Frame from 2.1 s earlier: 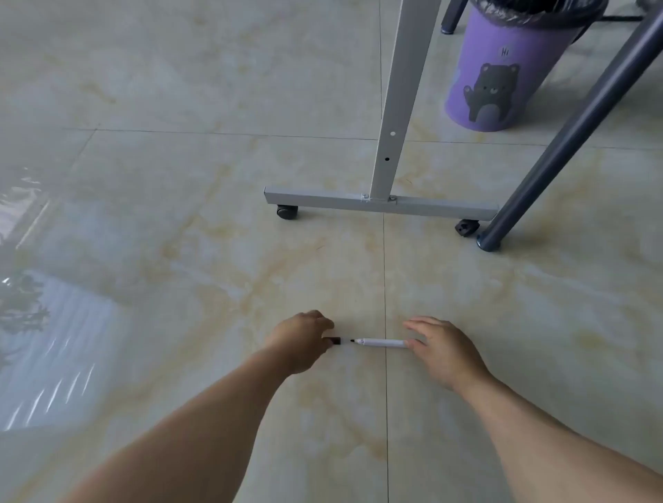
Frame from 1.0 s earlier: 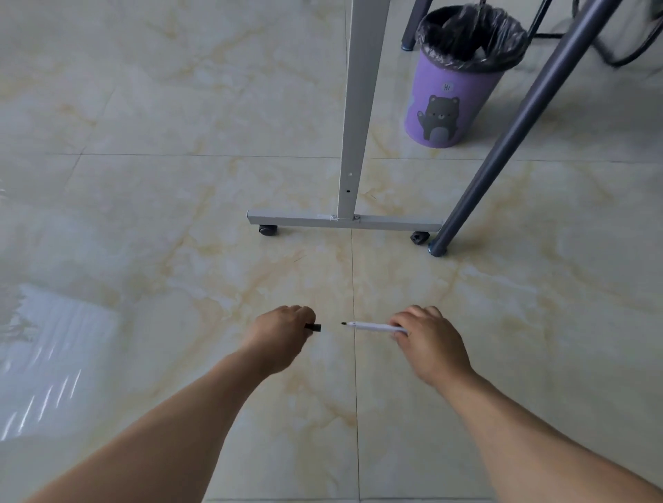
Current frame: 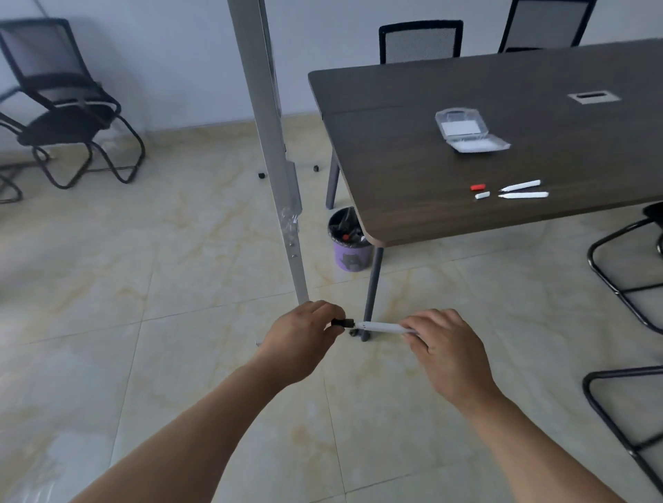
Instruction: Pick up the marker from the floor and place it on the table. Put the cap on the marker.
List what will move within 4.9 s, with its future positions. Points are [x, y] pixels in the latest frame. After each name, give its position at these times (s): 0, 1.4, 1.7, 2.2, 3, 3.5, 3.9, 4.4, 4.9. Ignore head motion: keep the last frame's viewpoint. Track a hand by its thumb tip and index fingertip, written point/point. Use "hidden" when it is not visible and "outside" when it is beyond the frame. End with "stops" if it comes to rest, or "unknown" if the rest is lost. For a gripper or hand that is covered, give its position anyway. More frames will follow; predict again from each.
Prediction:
white marker with black tip: [390, 328] [548, 183] [536, 155] [508, 161] [503, 172] stops
black marker cap: [343, 323] [519, 174] [511, 145] [490, 157] [491, 162] stops
white marker with red tip: [522, 186] [522, 186] [522, 186] [522, 186] [522, 186] [516, 184] [517, 176] [517, 177] [507, 180]
red marker cap: [478, 187] [478, 187] [478, 187] [478, 187] [478, 187] [479, 186] [493, 178] [498, 178] [493, 181]
left hand: [340, 323]/[341, 316] [518, 174]/[521, 172] [509, 142]/[513, 148] [490, 151]/[492, 154] [490, 168]/[485, 168] [485, 177]/[479, 180] [497, 169]/[492, 173] [500, 170]/[496, 174] [494, 174]/[490, 178]
right hand: [407, 336]/[404, 331] [571, 184]/[564, 182] [555, 151]/[547, 151] [524, 154]/[515, 154] [529, 162]/[519, 162] [521, 176]/[512, 177] [523, 168]/[514, 170] [518, 171]/[509, 173] [511, 176]/[504, 178]

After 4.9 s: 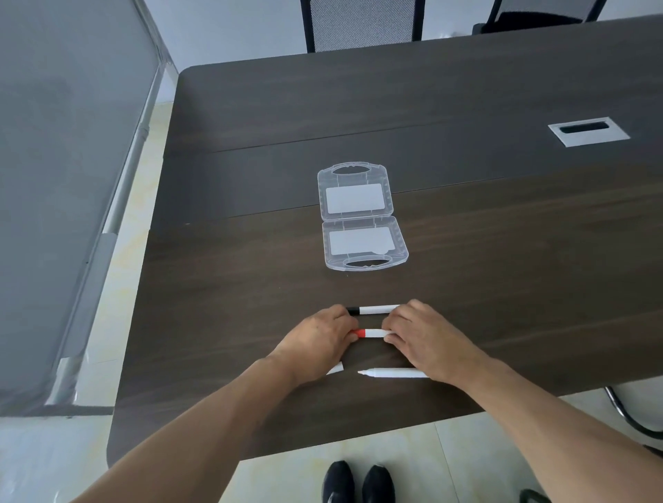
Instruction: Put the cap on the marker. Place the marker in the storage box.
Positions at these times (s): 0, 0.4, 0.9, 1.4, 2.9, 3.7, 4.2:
white marker with black tip: [382, 309] [382, 309] [382, 309] [382, 309] [382, 309] [382, 306] [368, 220]
black marker cap: [353, 311] [353, 311] [353, 311] [353, 311] [353, 311] [352, 308] [344, 220]
white marker cap: [336, 368] [336, 368] [346, 373] [361, 372] [356, 368] stops
left hand: [357, 328]/[358, 324] [350, 337]/[345, 323] [348, 371]/[344, 372] [364, 371]/[361, 371] [358, 348]/[353, 339] [352, 311]/[348, 311] [335, 227]/[333, 226]
right hand: [384, 336]/[379, 329] [389, 343]/[388, 328] [408, 380]/[406, 377] [412, 374]/[409, 372] [412, 343]/[414, 328] [403, 307]/[395, 300] [398, 219]/[396, 219]

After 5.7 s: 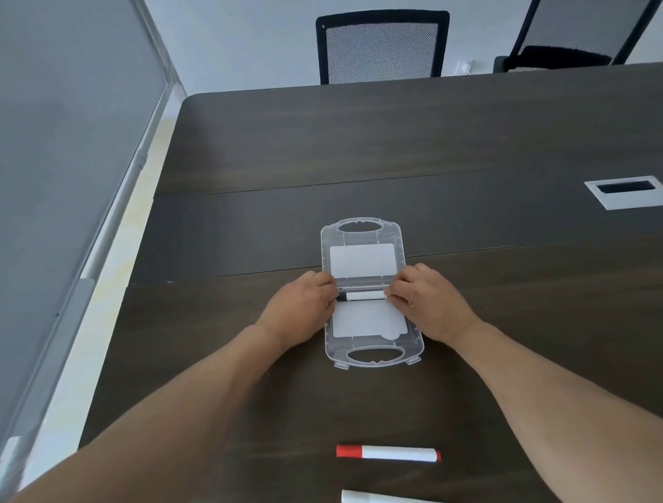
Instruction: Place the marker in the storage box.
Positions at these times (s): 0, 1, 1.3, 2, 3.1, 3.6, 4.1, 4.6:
white marker with red tip: [395, 453] [394, 461] [390, 446] [372, 298] stops
red marker cap: [349, 451] [356, 463] [358, 450] [345, 299] [344, 304] stops
all-white marker: [392, 500] [392, 500] [392, 500] [392, 500] [392, 500] [392, 500] [392, 500] outside
white marker cap: [354, 497] [354, 497] [354, 497] [354, 497] [354, 497] [354, 497] [354, 497] outside
left hand: [334, 297]/[333, 299] [359, 477]/[356, 466] [353, 459]/[353, 451] [338, 304]/[337, 300] [336, 307]/[331, 314] [338, 309]/[334, 308] [349, 337]/[343, 324] outside
right hand: [391, 296]/[390, 293] [419, 477]/[412, 458] [420, 455]/[415, 442] [405, 302]/[398, 296] [399, 302]/[391, 299] [399, 296]/[389, 290] [408, 350]/[401, 339] outside/[409, 491]

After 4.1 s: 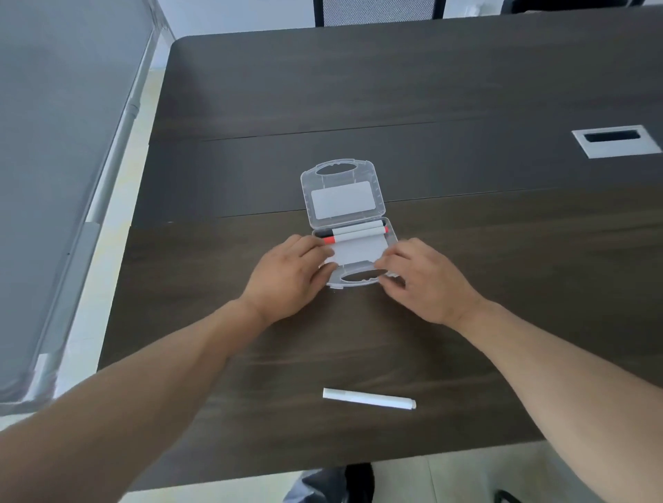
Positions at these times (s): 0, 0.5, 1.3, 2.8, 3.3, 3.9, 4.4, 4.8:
all-white marker: [376, 399] [386, 405] [362, 273] [353, 240] [353, 240] [355, 240] [352, 246] [352, 246]
white marker cap: [334, 394] [353, 408] [338, 277] [331, 236] [330, 235] [324, 235] stops
left hand: [331, 263]/[327, 254] [349, 413]/[346, 402] [329, 277]/[327, 275] [323, 251]/[320, 253] [319, 255]/[321, 258] [319, 250]/[319, 246] [317, 183]/[306, 164] [311, 164]/[309, 156]
right hand: [384, 276]/[379, 267] [386, 431]/[379, 388] [396, 279]/[386, 270] [381, 244]/[371, 239] [381, 244]/[370, 239] [385, 249]/[379, 231] [372, 274]/[380, 234] [374, 279]/[383, 235]

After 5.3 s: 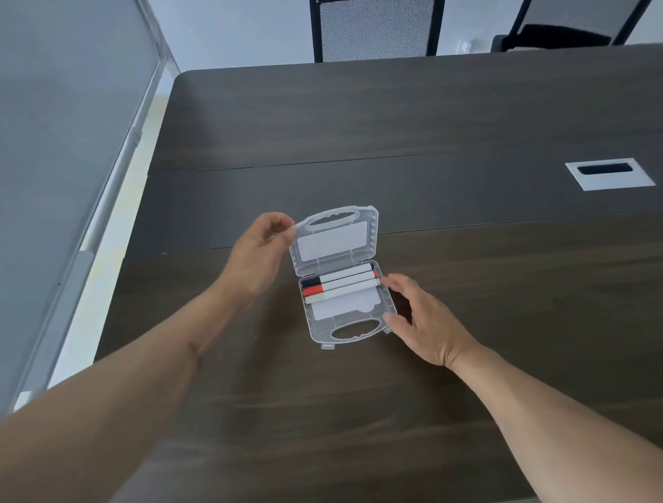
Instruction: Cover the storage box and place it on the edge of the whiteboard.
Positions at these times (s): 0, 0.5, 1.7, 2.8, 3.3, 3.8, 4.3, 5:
clear plastic storage box: [338, 270] [348, 301] [344, 306] [343, 309] [299, 310] [36, 330] outside outside
left hand: [297, 228]/[298, 228] [307, 320]/[319, 304] [321, 345]/[320, 328] [328, 353]/[289, 291] [287, 350]/[260, 310] [7, 364]/[33, 356] outside [1, 403]/outside
right hand: [383, 311]/[383, 276] [375, 325]/[397, 268] [378, 344]/[369, 296] [374, 352]/[393, 277] [336, 336]/[331, 293] [59, 311]/[44, 297] outside outside

